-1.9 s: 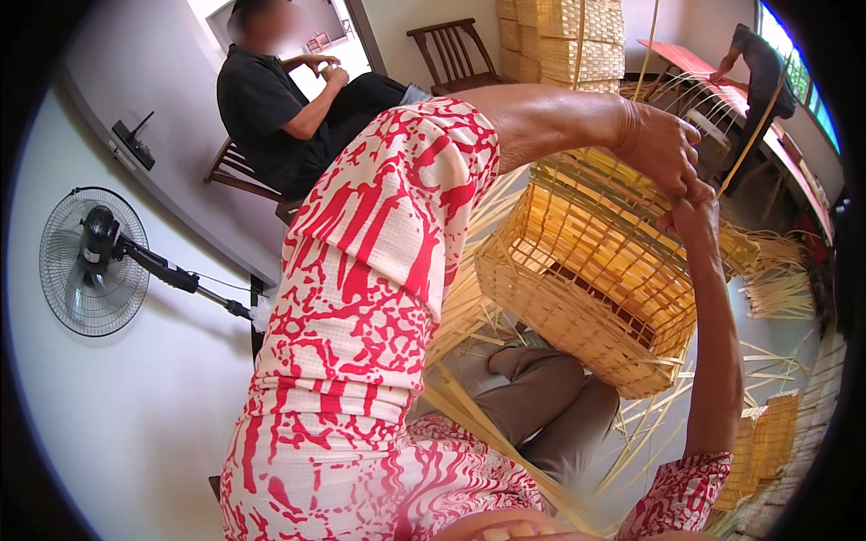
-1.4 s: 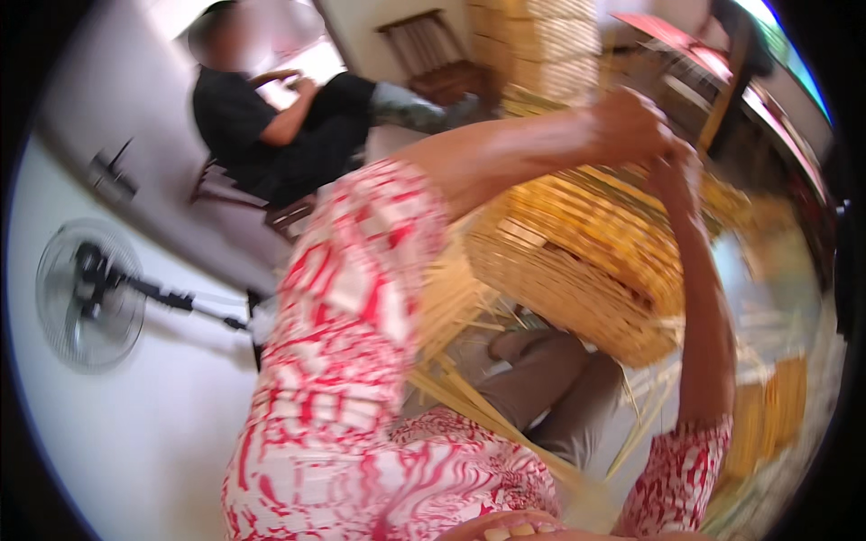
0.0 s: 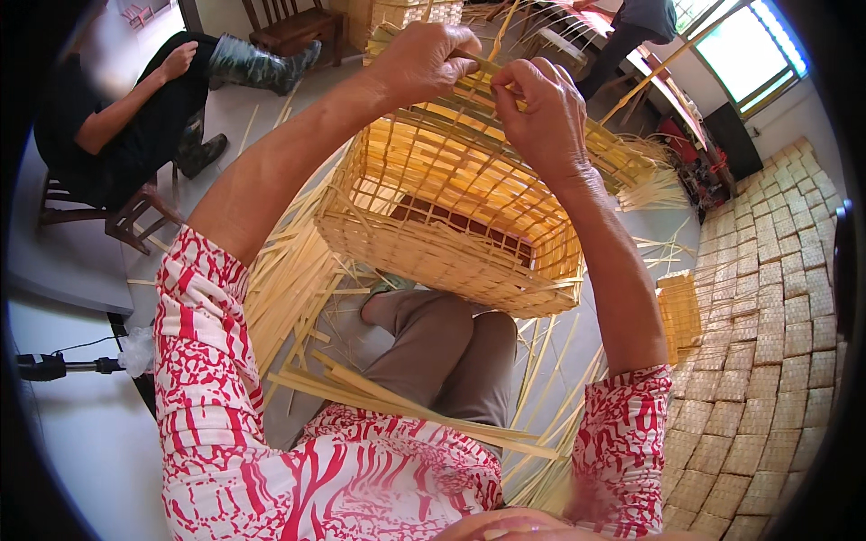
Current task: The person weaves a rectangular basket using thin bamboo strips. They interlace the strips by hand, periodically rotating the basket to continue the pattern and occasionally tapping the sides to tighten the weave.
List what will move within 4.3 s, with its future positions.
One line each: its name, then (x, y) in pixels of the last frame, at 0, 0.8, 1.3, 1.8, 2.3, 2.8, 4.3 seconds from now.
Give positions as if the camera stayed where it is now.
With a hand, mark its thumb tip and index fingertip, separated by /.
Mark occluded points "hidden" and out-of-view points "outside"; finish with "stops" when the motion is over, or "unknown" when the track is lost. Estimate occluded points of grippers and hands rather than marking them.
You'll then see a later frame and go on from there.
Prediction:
left hand: (475, 60)/(478, 50) (479, 70)/(472, 68) (474, 72)/(466, 68) (447, 83)/(455, 82) (449, 83)/(456, 78) (451, 84)/(458, 77) (408, 49)/(417, 43)
right hand: (499, 88)/(505, 85) (508, 96)/(510, 91) (508, 102)/(509, 96) (505, 102)/(505, 100) (500, 100)/(499, 94) (506, 93)/(519, 83) (438, 50)/(422, 45)

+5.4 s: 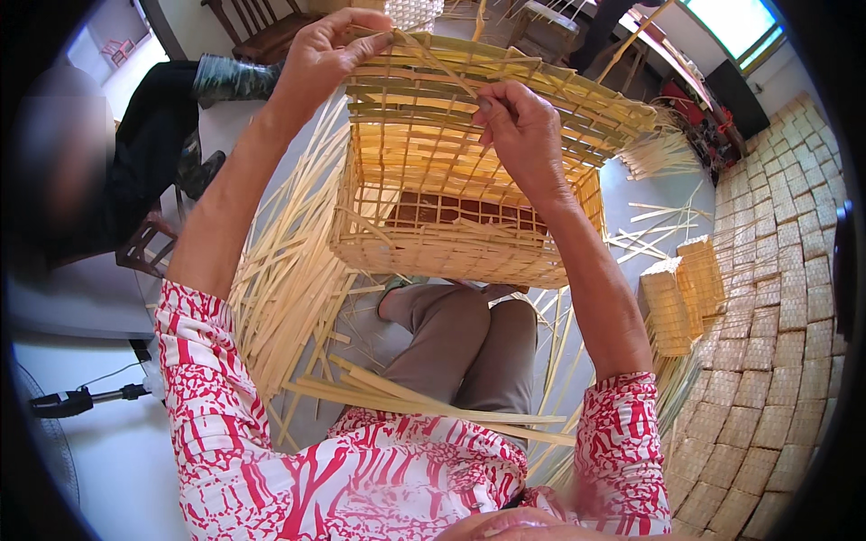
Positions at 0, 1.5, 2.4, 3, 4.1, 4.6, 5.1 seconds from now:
rectangular woven bamboo basket with lid: (467, 165) (470, 169) (465, 180) (463, 172) (468, 190) (466, 181) (466, 181)
left hand: (382, 36)/(389, 28) (452, 73)/(450, 70) (466, 86)/(471, 83) (445, 68)/(429, 59) (452, 76)/(461, 64) (446, 76)/(432, 46) (441, 62)/outside
right hand: (488, 103)/(479, 98) (494, 99)/(471, 82) (495, 67)/(520, 72) (470, 64)/(495, 68) (502, 68)/(523, 73) (504, 70)/(534, 79) (509, 73)/(530, 75)

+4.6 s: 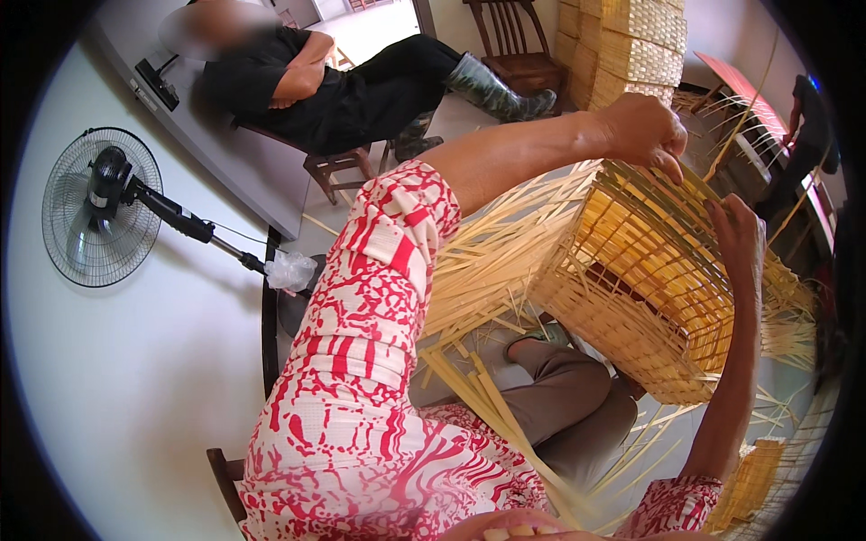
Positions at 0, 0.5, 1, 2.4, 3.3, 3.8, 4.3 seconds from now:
rectangular woven bamboo basket with lid: (649, 277) (650, 278) (662, 264) (682, 302) (670, 301) (665, 303) (669, 312)
left hand: (672, 186)/(669, 155) (673, 173)/(669, 98) (615, 184)/(618, 181) (610, 221)/(601, 192) (615, 220)/(611, 214) (613, 226)/(610, 213) (605, 290)/(643, 262)
right hand: (710, 200)/(727, 217) (713, 204)/(725, 213) (593, 383)/(605, 361) (698, 449)/(688, 454) (722, 270)/(736, 246) (706, 276)/(710, 252) (712, 282)/(712, 256)

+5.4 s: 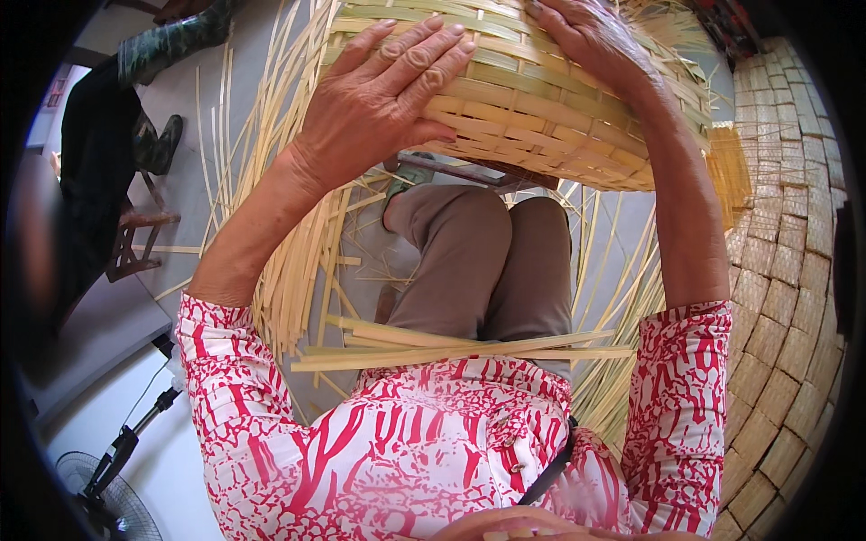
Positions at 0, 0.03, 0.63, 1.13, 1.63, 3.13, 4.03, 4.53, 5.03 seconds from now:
rectangular woven bamboo basket with lid: (521, 88) (519, 87) (521, 93) (518, 87) (511, 97) (508, 104) (494, 68) (489, 70) (490, 76)
left hand: (444, 133)/(472, 50) (445, 131)/(473, 50) (446, 103)/(470, 52) (489, 125)/(517, 60) (485, 129)/(514, 69) (526, 116)/(544, 71) (528, 127)/(542, 79) (528, 123)/(537, 89) (535, 120)/(539, 100)
right hand: (539, 3)/outside (540, 2)/outside (539, 6)/outside (521, 0)/outside (517, 4)/outside (504, 3)/outside (524, 12)/outside (528, 15)/outside (535, 15)/outside

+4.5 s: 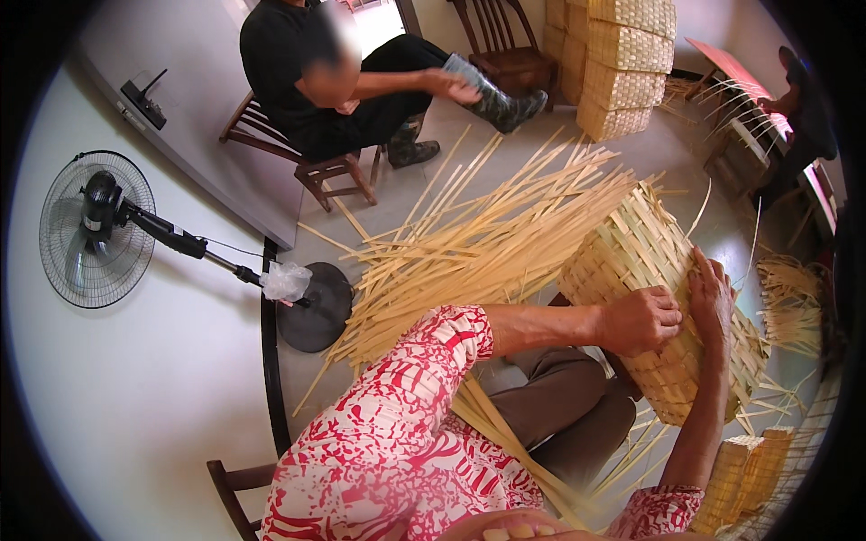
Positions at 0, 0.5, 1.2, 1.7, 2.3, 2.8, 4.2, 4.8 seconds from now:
rectangular woven bamboo basket with lid: (656, 300) (654, 304) (651, 307) (639, 314) (645, 310) (643, 316) (654, 294) (659, 302)
left hand: (656, 346)/(674, 328) (661, 346)/(671, 335) (626, 309)/(655, 293) (634, 351)/(676, 329) (639, 345)/(674, 326) (653, 380)/(691, 364) (670, 383)/(694, 375) (677, 408)/(696, 403)
right hand: (698, 276)/(700, 254) (702, 279)/(703, 254) (734, 306)/(745, 282) (720, 326)/(725, 309) (717, 319)/(719, 311) (720, 313)/(719, 306) (713, 298)/(716, 293) (722, 301)/(725, 295)

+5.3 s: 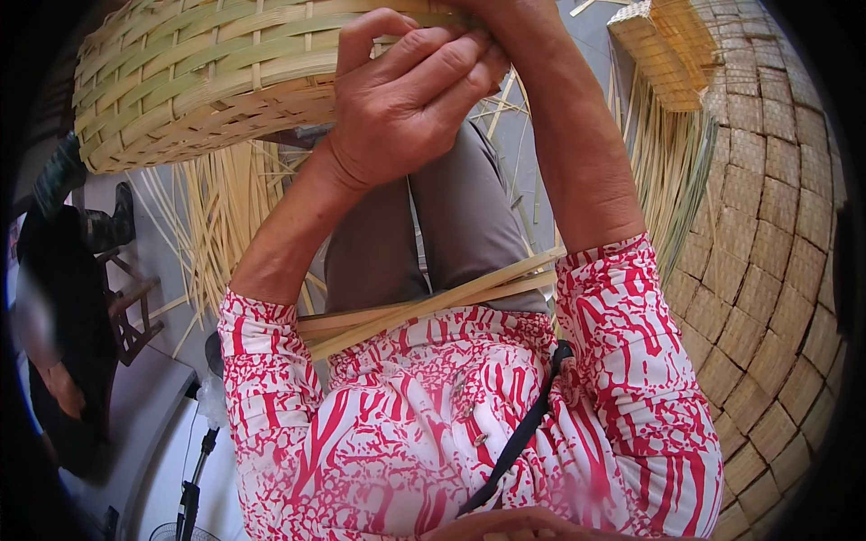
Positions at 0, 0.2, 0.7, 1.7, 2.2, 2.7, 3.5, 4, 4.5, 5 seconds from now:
rectangular woven bamboo basket with lid: (277, 68) (264, 41) outside (294, 21) (294, 29) (278, 41) (294, 41) (269, 47) (268, 51) (258, 50)
left hand: (479, 82)/(494, 66) (468, 89)/(487, 71) (391, 78)/(428, 55) (188, 114)/(186, 70) (177, 101)/(175, 63) (170, 127)/(148, 109) outside outside outside outside
right hand: outside outside outside (472, 119)/(452, 89) (382, 35)/outside outside outside outside outside outside

